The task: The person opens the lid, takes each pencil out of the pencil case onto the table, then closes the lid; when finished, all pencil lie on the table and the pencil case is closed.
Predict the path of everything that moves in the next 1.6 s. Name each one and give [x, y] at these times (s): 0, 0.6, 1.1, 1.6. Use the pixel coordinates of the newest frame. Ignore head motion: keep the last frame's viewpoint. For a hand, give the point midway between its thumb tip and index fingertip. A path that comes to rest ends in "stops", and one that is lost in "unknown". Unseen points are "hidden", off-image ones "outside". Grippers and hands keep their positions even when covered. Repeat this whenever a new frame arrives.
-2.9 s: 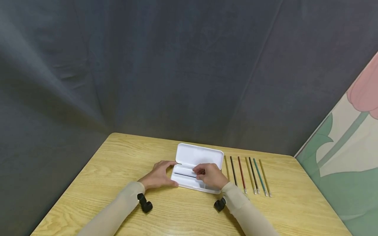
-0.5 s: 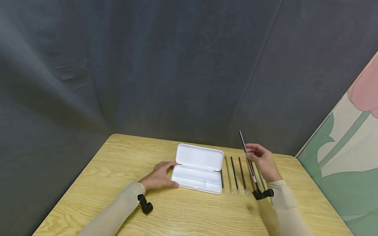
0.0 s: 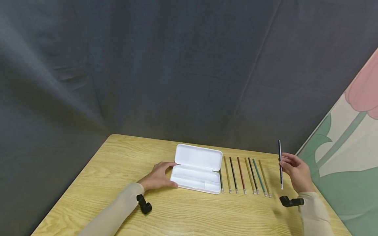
dark blue pencil: [281, 164] [274, 177] [271, 179] [270, 178]
right hand: [283, 157] [278, 171] stops

